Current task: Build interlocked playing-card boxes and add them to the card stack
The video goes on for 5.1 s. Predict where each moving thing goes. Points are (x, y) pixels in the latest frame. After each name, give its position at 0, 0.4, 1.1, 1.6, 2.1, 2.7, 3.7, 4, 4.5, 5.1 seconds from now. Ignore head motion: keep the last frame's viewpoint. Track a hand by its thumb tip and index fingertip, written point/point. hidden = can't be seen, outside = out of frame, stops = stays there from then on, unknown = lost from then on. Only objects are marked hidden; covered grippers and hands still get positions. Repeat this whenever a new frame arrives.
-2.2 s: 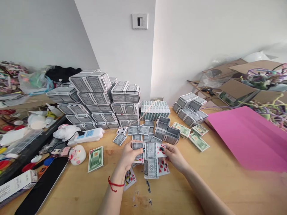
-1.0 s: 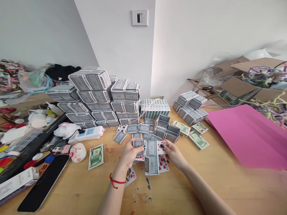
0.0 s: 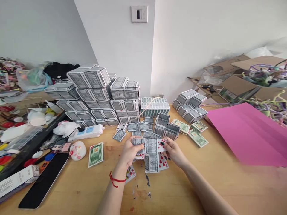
woven playing-card lid panel: (148, 152) (147, 151) (130, 166) (132, 171) (140, 150) (141, 148) (146, 151) (147, 152) stops
left hand: (145, 145)/(142, 139) (144, 144)/(140, 138) (125, 147)/(124, 141) (128, 150)/(126, 144) (135, 143)/(130, 137) (136, 141)/(132, 135) (143, 144)/(140, 138) (144, 145)/(140, 138) (143, 145)/(141, 138) (145, 148)/(141, 139)
right hand: (162, 141)/(162, 145) (161, 142)/(161, 145) (167, 142)/(166, 146) (165, 148)/(163, 152) (172, 150)/(168, 150) (165, 144)/(163, 148) (160, 143)/(160, 147) (160, 144)/(159, 148) (160, 144)/(160, 149) (159, 145)/(157, 149)

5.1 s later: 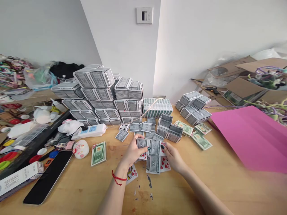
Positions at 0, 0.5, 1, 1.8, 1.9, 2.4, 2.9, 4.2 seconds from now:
woven playing-card lid panel: (152, 153) (152, 153) (153, 151) (152, 150) (151, 151) (155, 161) (155, 156) (154, 152)
nine of hearts card: (163, 149) (162, 149) (164, 146) (163, 143) (163, 145) (167, 158) (165, 153) hidden
left hand: (147, 148)/(144, 140) (147, 148)/(144, 140) (150, 147)/(145, 139) (148, 145)/(142, 137) (148, 146)/(142, 138) (154, 154)/(150, 145) (152, 150)/(147, 141) (150, 148)/(146, 141)
right hand: (162, 146)/(160, 150) (162, 146)/(158, 147) (163, 144)/(162, 148) (168, 141)/(165, 145) (167, 144)/(165, 145) (168, 157)/(164, 157) (165, 147)/(166, 154) (157, 151)/(158, 146)

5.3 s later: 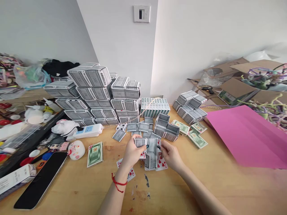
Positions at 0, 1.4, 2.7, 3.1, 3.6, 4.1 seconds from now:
woven playing-card lid panel: (149, 151) (136, 138) (136, 138) (140, 141) (142, 143) (145, 147)
nine of hearts card: (159, 146) (161, 139) (159, 140) (158, 146) (159, 151) (159, 155)
left hand: (145, 146)/(142, 140) (131, 136)/(126, 130) (131, 136)/(126, 131) (135, 138)/(129, 133) (138, 140)/(132, 135) (141, 143)/(136, 136)
right hand: (160, 147)/(163, 153) (169, 140)/(167, 142) (167, 141)/(164, 141) (166, 144)/(160, 144) (168, 148)/(160, 150) (159, 150)/(157, 154)

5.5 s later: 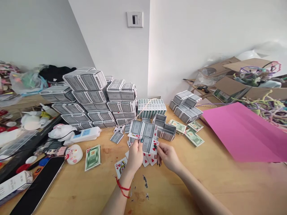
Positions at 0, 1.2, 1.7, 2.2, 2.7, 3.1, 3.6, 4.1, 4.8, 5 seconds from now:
woven playing-card lid panel: (143, 135) (148, 136) (149, 136) (148, 136) (148, 135) (149, 137) (151, 142) (151, 142) (148, 155) (145, 158)
left hand: (141, 141)/(144, 143) (150, 146)/(151, 143) (156, 149)/(153, 145) (152, 145)/(151, 145) (147, 145)/(149, 144) (142, 146)/(145, 138) (143, 145)/(144, 140) (144, 144)/(144, 137) (136, 137)/(141, 135) (131, 136)/(136, 131)
right hand: (155, 146)/(157, 154) (154, 152)/(157, 154) (154, 155)/(154, 156) (151, 153)/(156, 156) (152, 153)/(151, 147) (157, 145)/(156, 134) (156, 146)/(153, 140) (156, 146)/(153, 138) (155, 150)/(151, 142) (153, 155)/(152, 139)

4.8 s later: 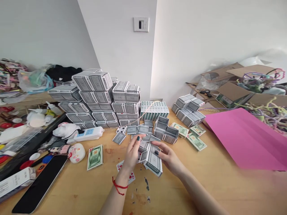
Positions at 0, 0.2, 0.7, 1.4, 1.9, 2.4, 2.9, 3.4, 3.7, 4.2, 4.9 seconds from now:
woven playing-card lid panel: (151, 156) (148, 159) (154, 151) (157, 143) (158, 151) (157, 146) (149, 151) (149, 153) (144, 145) (145, 137) (126, 133)
left hand: (139, 139)/(144, 137) (135, 137)/(139, 132) (147, 142)/(147, 134) (154, 156)/(153, 142) (147, 160)/(156, 149) (147, 151)/(144, 132) (135, 140)/(136, 137) (138, 140)/(138, 139) (133, 140)/(127, 134) (143, 142)/(140, 135) (123, 136)/(121, 131)
right hand: (158, 152)/(154, 144) (156, 157)/(155, 141) (162, 146)/(160, 140) (166, 144)/(164, 135) (166, 141)/(163, 138) (170, 139)/(168, 137) (160, 147)/(158, 146) (158, 148)/(155, 148) (160, 149)/(157, 145) (163, 145)/(163, 135) (173, 138)/(172, 139)

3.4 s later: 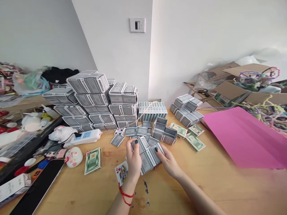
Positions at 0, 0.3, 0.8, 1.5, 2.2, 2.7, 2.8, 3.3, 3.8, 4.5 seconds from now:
woven playing-card lid panel: (148, 155) (143, 147) (143, 139) (124, 135) (133, 135) (157, 139) (165, 132) (172, 129) (172, 130) (182, 130)
open L-shaped playing-card box: (164, 131) (164, 131) (164, 131) (160, 132) (146, 154) (146, 154) (146, 154) (152, 151) (154, 149) (168, 157)
left hand: (136, 142)/(136, 141) (131, 142)/(125, 136) (141, 144)/(139, 137) (121, 138)/(118, 133) (122, 137)/(123, 132) (133, 143)/(141, 144) (121, 143)/(130, 140) (152, 170)/(145, 139) (153, 164)/(145, 137) (174, 174)/(159, 147)
right hand: (157, 150)/(153, 149) (158, 151)/(155, 147) (161, 146)/(162, 137) (171, 139)/(171, 140) (163, 154)/(158, 150) (167, 145)/(167, 150) (173, 141)/(173, 141) (173, 137)/(172, 136) (172, 138)/(170, 135) (183, 138)/(182, 136)

